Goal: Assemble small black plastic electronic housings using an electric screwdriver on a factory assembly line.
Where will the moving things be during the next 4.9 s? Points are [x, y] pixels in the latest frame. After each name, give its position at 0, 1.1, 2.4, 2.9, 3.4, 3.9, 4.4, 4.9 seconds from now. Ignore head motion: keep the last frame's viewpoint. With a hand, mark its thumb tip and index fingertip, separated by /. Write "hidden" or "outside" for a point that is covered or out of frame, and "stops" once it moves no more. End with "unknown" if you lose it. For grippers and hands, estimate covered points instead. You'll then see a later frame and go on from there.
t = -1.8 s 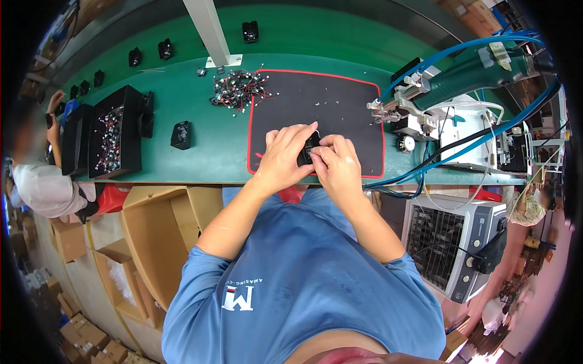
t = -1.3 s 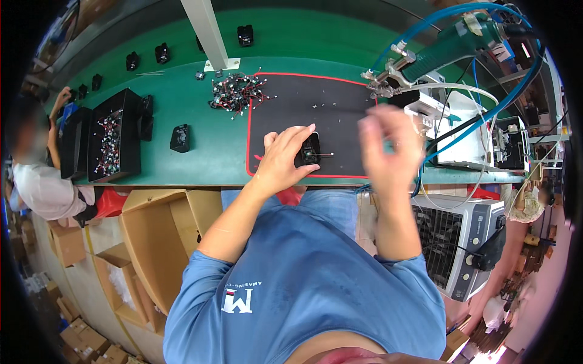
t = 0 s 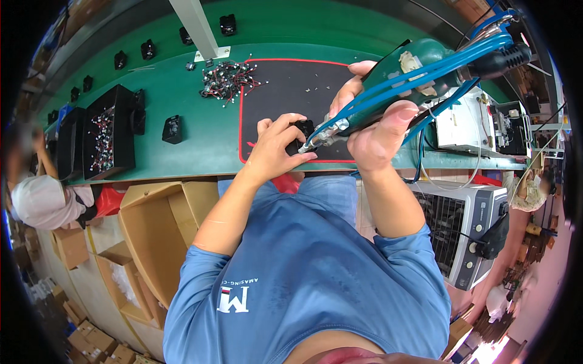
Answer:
green electric screwdriver: [401, 84] [385, 73] [386, 68] [429, 51] [400, 59] [438, 44] [391, 66] [379, 71]
left hand: [311, 158]/[301, 143] [311, 162]/[306, 127] stops
right hand: [424, 117]/[351, 65] [417, 112]/[334, 58] [424, 103]/[338, 52] [503, 93]/[382, 10] [448, 87]/[350, 37] [505, 65]/outside [438, 96]/[341, 45] [418, 102]/[333, 54]

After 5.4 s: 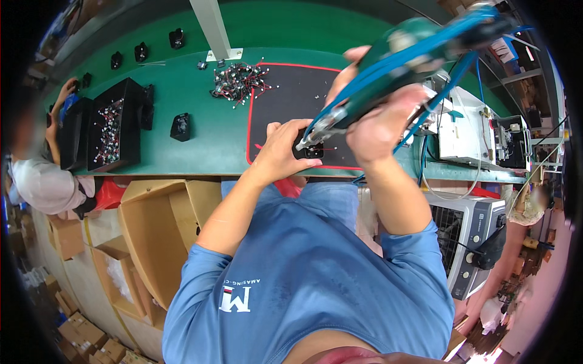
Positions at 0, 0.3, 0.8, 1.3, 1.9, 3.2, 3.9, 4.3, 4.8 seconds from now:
green electric screwdriver: [392, 71] [474, 64] [459, 79] [456, 42] stops
black plastic housing: [310, 147] [308, 90] [273, 27] [248, 27] stops
black plastic housing: [181, 127] [181, 127] [179, 128] [177, 129] [176, 137] [296, 127] [317, 128] [315, 139] [312, 135]
small wired circuit board: hidden hidden hidden hidden [246, 92] [328, 145] [321, 140] stops
left hand: [317, 166]/[313, 124] [305, 113]/[307, 66] [267, 50]/[272, 23] [201, 144]/[189, 108] [201, 139]/[191, 117] [289, 154]/[295, 126] [309, 155]/[305, 108] [314, 160]/[303, 108] [309, 161]/[296, 113]
right hand: [445, 107]/[355, 49] [517, 93]/[446, 27] [450, 138]/[455, 97] [252, 111]/[251, 95] [246, 97]/[247, 88] [325, 150]/[330, 146] [323, 150]/[327, 146] [323, 150]/[324, 146] [323, 145]/[325, 141]

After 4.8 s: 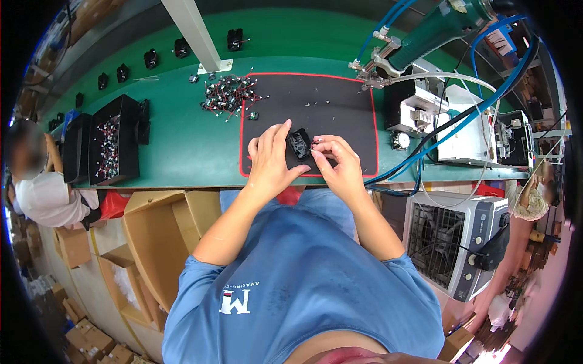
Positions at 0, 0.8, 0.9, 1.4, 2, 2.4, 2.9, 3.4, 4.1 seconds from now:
green electric screwdriver: [428, 38] [428, 38] [428, 38] [428, 38] [428, 38] [418, 78] [395, 92] [392, 92] [412, 81]
small wired circuit board: [313, 146] [305, 147] [304, 149] [303, 149] [302, 148] [302, 150] hidden hidden hidden
left hand: [303, 168]/[287, 121] [307, 162]/[309, 123] [307, 163]/[309, 125] [306, 163]/[309, 127] [308, 163]/[305, 124] [310, 165]/[300, 146] [310, 167]/[298, 151] [310, 168]/[299, 152] [310, 167]/[302, 147]
right hand: [315, 152]/[317, 148] [310, 154]/[312, 149] [310, 154]/[310, 151] [308, 155]/[308, 151] [430, 72]/[461, 65] [437, 70]/[390, 41] [429, 135]/[344, 72] [423, 133]/[342, 74] [457, 130]/[358, 56]

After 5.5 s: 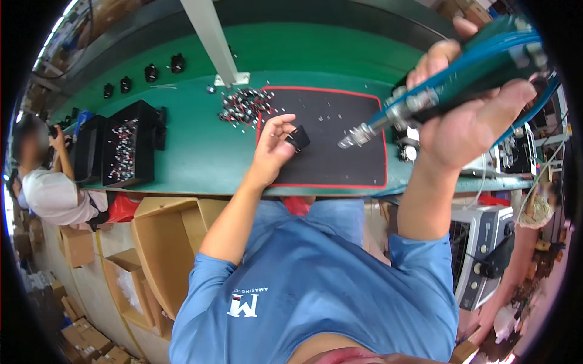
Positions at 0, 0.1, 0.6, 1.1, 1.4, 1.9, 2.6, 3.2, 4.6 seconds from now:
green electric screwdriver: [465, 77] [458, 82] [442, 66] stops
black plastic housing: [298, 138] [273, 117] [273, 46] [247, 56] stops
black plastic housing: [159, 137] [159, 137] [159, 137] [159, 137] [160, 131] [182, 156] [288, 170] [305, 169] [319, 158]
small wired circuit board: [270, 128] [270, 128] [270, 128] [272, 126] [303, 154] [324, 167] [326, 169] [309, 176] [320, 162]
left hand: [289, 144]/[292, 115] [246, 108]/[276, 97] [274, 61]/[270, 31] [195, 132]/[190, 119] [172, 136]/[162, 126] [185, 154]/[174, 136] [301, 192]/[288, 151] [312, 185]/[308, 148] [318, 177]/[325, 141]
right hand: [530, 101]/[446, 26] [506, 98]/[442, 44] [315, 181]/[318, 166] [269, 139]/[275, 128] [303, 157]/[303, 149] [318, 171]/[324, 161] [326, 175]/[326, 165] [316, 184]/[313, 176] [324, 171]/[320, 163]

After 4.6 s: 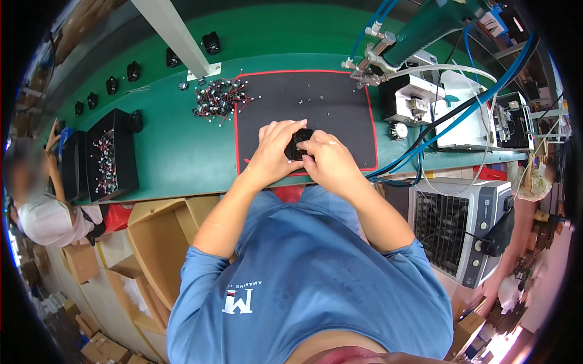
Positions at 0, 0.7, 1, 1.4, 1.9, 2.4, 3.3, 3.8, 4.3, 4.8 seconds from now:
green electric screwdriver: [424, 32] [422, 70] [386, 91] [373, 94] [373, 92] [423, 77] [349, 84] [481, 47] [435, 94] [422, 35]
black plastic housing: [300, 145] [297, 142] [296, 142] [295, 143] [295, 142] [297, 144] [294, 148] [292, 120] [249, 73] [214, 38]
left hand: [303, 162]/[306, 125] [309, 163]/[298, 142] [311, 165]/[299, 147] [311, 165]/[298, 149] [311, 164]/[298, 148] [311, 165]/[300, 133] [313, 168]/[299, 127] [308, 137]/[293, 95] [250, 46]/[241, 24] [162, 108]/[140, 108]
right hand: [308, 156]/[303, 148] [453, 58]/[400, 25] [424, 128]/[340, 63] [406, 128]/[339, 72] [405, 127]/[339, 72] [485, 120]/[362, 36] [387, 113]/[315, 75] [552, 99]/outside [448, 121]/[421, 71] [247, 91]/[243, 80]

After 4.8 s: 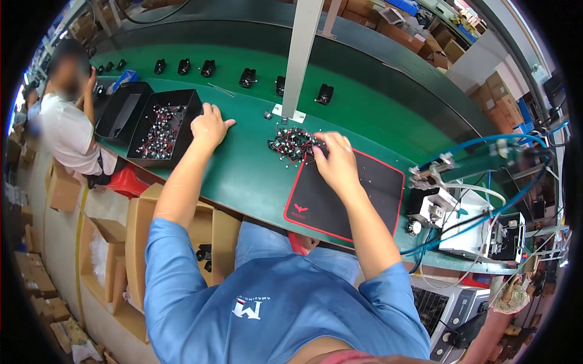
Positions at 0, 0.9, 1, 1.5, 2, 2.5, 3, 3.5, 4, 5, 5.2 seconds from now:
green electric screwdriver: [474, 164] [474, 164] [474, 164] [474, 164] [474, 164] [474, 164] [474, 164] [474, 164] [469, 181] [426, 206] [425, 205]
black plastic housing: [208, 118] [272, 194] [270, 195] [272, 194] [300, 204] [315, 213] [321, 213] [328, 212] [333, 207] stops
small wired circuit board: hidden [303, 121] [306, 141] [330, 206] [327, 206] [321, 214] [322, 214] [323, 214] [329, 211] hidden hidden
left hand: [231, 118]/[212, 105] [280, 208]/[279, 184] [282, 207]/[275, 181] [280, 203]/[276, 183] [298, 215]/[303, 192] [314, 224]/[322, 188] [315, 223]/[329, 191] [322, 223]/[341, 194] [330, 225]/[329, 206] unknown
right hand: [318, 149]/[318, 139] [306, 128]/[304, 121] [310, 145]/[308, 138] [337, 205]/[341, 199] [328, 214]/[328, 205] [326, 220]/[327, 213] [320, 223]/[321, 218] [326, 221]/[328, 215] [480, 160]/[481, 147] [439, 226]/[397, 170] [440, 227]/[398, 169]

